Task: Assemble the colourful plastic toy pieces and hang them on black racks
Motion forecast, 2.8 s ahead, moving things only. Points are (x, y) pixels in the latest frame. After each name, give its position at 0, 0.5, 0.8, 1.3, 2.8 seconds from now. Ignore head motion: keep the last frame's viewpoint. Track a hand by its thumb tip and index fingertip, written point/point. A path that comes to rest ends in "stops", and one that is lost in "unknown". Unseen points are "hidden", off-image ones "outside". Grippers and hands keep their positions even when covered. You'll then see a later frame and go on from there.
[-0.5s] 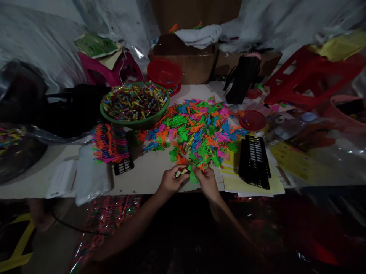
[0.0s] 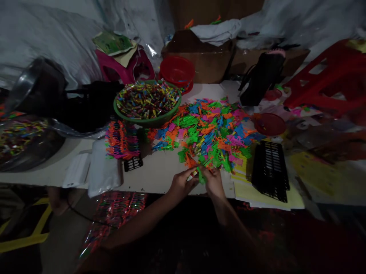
blue plastic toy gun: hidden (170, 154) (164, 154) (163, 156) (198, 165)
left hand: (198, 178)/(199, 169) (168, 156)/(168, 151) (163, 158)/(163, 155) (162, 157)/(158, 155) (186, 163)/(185, 159)
right hand: (203, 165)/(200, 165) (197, 163)/(195, 161) (186, 165)/(184, 165) (184, 168)/(182, 169) (198, 162)/(195, 160)

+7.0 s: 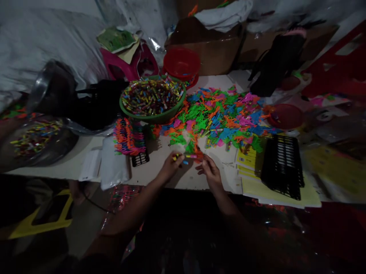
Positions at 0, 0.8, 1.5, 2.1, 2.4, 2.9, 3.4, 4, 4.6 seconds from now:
handful of small colourful tubes: (181, 158) (179, 165) (189, 170) (184, 167) (183, 171) (176, 164) (184, 165) (186, 166) (175, 160)
left hand: (183, 153)/(180, 154) (183, 164)/(185, 161) (191, 167)/(197, 166) (190, 165)/(193, 168) (192, 173)/(193, 172) (185, 165)/(184, 162) (192, 164)/(192, 162) (196, 167)/(194, 162) (185, 160)/(183, 158)

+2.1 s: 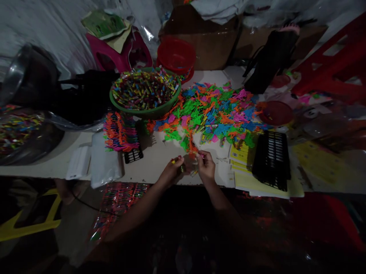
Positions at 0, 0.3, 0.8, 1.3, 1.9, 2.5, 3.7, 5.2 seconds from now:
handful of small colourful tubes: (180, 163) (178, 166) (171, 159) (180, 160) (182, 161) (170, 156) (181, 161) (177, 159)
orange plastic toy gun: (192, 148) (192, 148) (192, 149) (198, 153) (196, 154) hidden hidden hidden
green plastic toy gun: (185, 143) (185, 143) (185, 143) (185, 143) (185, 143) (185, 143) (194, 154) hidden
left hand: (185, 160)/(188, 164) (187, 168)/(188, 168) (180, 160)/(179, 158) (187, 160)/(187, 157) (192, 162)/(189, 158) (181, 156)/(179, 154) (188, 161)/(188, 154) (180, 160)/(185, 152)

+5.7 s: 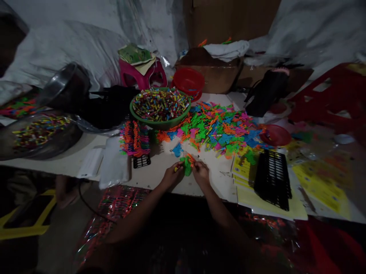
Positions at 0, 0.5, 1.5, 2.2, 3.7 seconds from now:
orange plastic toy gun: (190, 160) (200, 157) (195, 163) (196, 166) hidden
green plastic toy gun: (188, 165) (187, 163) (187, 163) (187, 163) (199, 160)
right hand: (192, 166)/(192, 166) (198, 163)/(198, 161) (193, 167)/(195, 166) (199, 164)/(199, 164) (194, 159)/(195, 163)

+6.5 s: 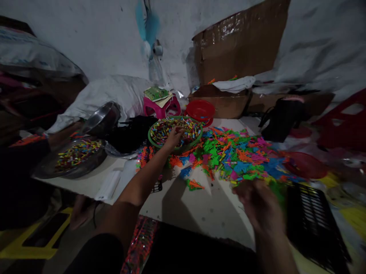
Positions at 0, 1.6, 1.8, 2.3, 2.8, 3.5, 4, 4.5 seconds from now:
handful of small colourful tubes: (180, 133) (208, 191) (211, 195) (204, 193) (196, 202) (188, 191) (176, 188) (181, 196)
green and orange toy pieces: (194, 185) (194, 185) (194, 185) (194, 185) (194, 185) (194, 185) (201, 198) (206, 226)
left hand: (184, 130)/(185, 130) (210, 190)/(211, 185) (211, 191)/(216, 194) (209, 196)/(210, 194) (198, 193)/(201, 192) (195, 193)/(196, 192) (187, 192)/(184, 192) (193, 201)/(189, 193)
right hand: (250, 182)/(240, 183) (229, 177)/(223, 180) (226, 178)/(223, 180) (215, 185)/(215, 185) (199, 194)/(200, 195) (187, 201)/(191, 200) (197, 203)/(204, 193) (212, 235)/(203, 223)

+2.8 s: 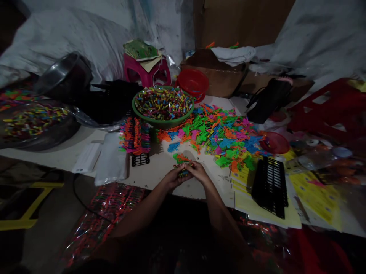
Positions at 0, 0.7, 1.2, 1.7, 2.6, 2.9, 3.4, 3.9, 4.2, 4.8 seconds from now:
handful of small colourful tubes: (184, 173) (176, 164) (165, 161) (169, 168) (186, 176) (189, 177) (173, 147) (176, 160) (186, 164) (189, 172)
green and orange toy pieces: (181, 158) (181, 158) (188, 170) (190, 192) (205, 181) (206, 179) hidden hidden hidden hidden
blue plastic toy gun: (174, 147) (174, 147) (174, 147) (174, 147) (174, 147) (174, 147) (175, 143) (185, 171) (194, 172) (206, 170)
left hand: (186, 165)/(188, 165) (183, 165)/(184, 165) (175, 164)/(172, 164) (181, 172)/(177, 166) (195, 184)/(194, 188) (197, 185)/(195, 190) (177, 149)/(175, 146) (185, 168)/(179, 170) (193, 172)/(190, 172) (197, 174)/(196, 172)
right hand: (187, 166)/(188, 167) (175, 172)/(178, 172) (184, 174)/(191, 165) (195, 198)/(189, 190) (205, 174)/(208, 179) (205, 172)/(207, 178) (213, 160)/(219, 152) (193, 166)/(190, 162) (198, 173)/(195, 163) (210, 164)/(208, 164)

